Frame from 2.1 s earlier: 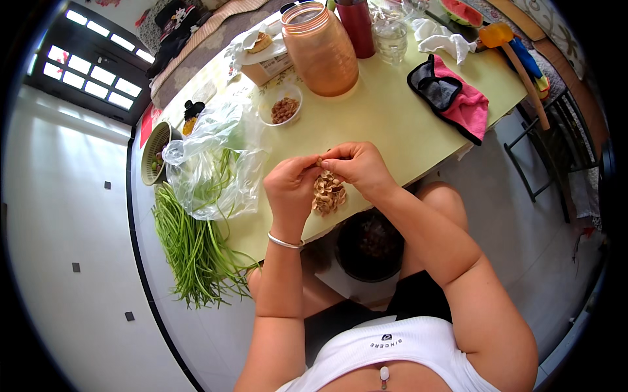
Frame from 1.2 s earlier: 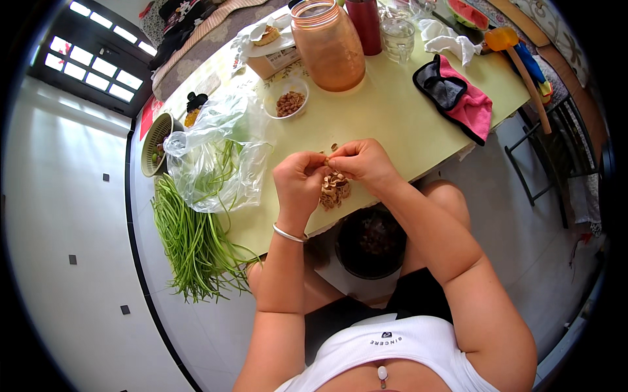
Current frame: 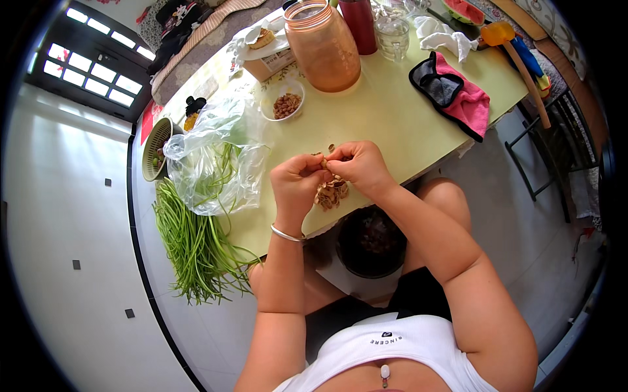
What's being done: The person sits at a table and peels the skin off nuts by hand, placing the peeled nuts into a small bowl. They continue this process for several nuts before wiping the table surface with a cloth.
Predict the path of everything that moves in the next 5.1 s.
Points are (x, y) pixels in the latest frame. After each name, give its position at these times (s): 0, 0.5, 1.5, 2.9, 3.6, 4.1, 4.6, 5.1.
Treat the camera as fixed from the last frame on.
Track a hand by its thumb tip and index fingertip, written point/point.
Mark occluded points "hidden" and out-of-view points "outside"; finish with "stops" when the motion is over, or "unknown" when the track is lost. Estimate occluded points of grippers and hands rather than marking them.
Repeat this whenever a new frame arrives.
handful of shelled peanuts: hidden hidden hidden (347, 169) (340, 154) (322, 112) (281, 108) (281, 108)
single peanut kernel: hidden hidden hidden (342, 167) (298, 225) hidden hidden hidden
left hand: (326, 172)/(324, 159) (320, 175)/(322, 166) (313, 162)/(311, 154) (337, 174)/(343, 164) (293, 236)/(294, 229) (234, 380)/(250, 387) (232, 369)/(237, 363) (282, 163)/(279, 153)
right hand: (329, 163)/(328, 166) (331, 169)/(329, 172) (332, 150)/(328, 149) (350, 122)/(316, 149) (357, 117)/(325, 141) (335, 75)/(310, 99) (286, 58)/(297, 78) (326, 154)/(315, 138)

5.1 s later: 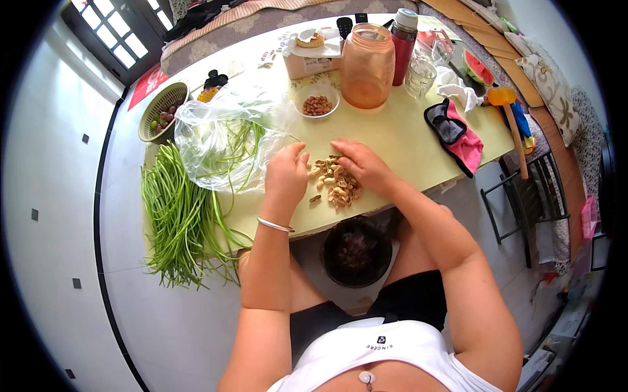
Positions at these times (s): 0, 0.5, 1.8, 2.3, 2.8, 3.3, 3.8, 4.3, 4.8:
pink and grey cloth: (455, 135) (464, 140) (378, 151) (372, 166) (370, 190) (379, 158) (324, 158) (340, 209) (397, 140)
dark round trash bin: (356, 252) (356, 252) (352, 249) (337, 254) (337, 250) (335, 254) (322, 261) (325, 257) (331, 260)
pile of peanut shells: (336, 181) (336, 181) (336, 181) (332, 186) (332, 203) (333, 261) stops
left hand: (305, 156)/(302, 147) (315, 164)/(311, 151) (318, 270)/(320, 265) (307, 269)/(305, 270) (306, 264)/(305, 267) (300, 270)/(298, 273) (294, 275)/(291, 277) (295, 274)/(292, 277) (299, 274)/(297, 274)
right hand: (342, 159)/(335, 142) (430, 119)/(441, 103) (363, 150)/(353, 134) (355, 166)/(342, 153) (359, 194)/(344, 182) (360, 141)/(350, 123) (308, 155)/(289, 146) (337, 199)/(316, 189) (393, 136)/(388, 120)

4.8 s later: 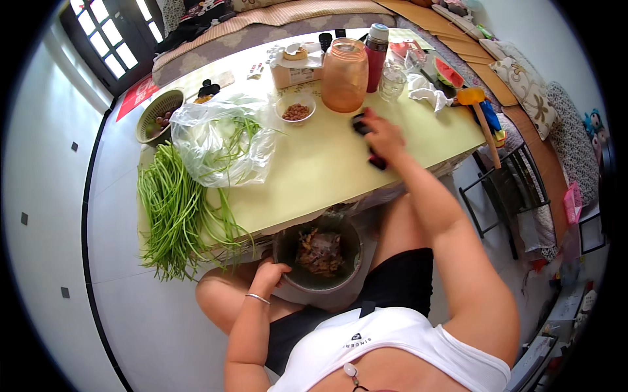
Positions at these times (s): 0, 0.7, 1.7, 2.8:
pink and grey cloth: (372, 139) (406, 154) (290, 221) (434, 124)
dark round trash bin: (317, 254) (313, 248) (318, 249) (330, 250)
left hand: (287, 267)/(285, 268) (287, 266)/(283, 269) (287, 260)/(288, 260) (308, 260)/(306, 257)
right hand: (368, 136)/(363, 122) (411, 140)/(401, 126) (304, 223)/(287, 225) (394, 128)/(388, 124)

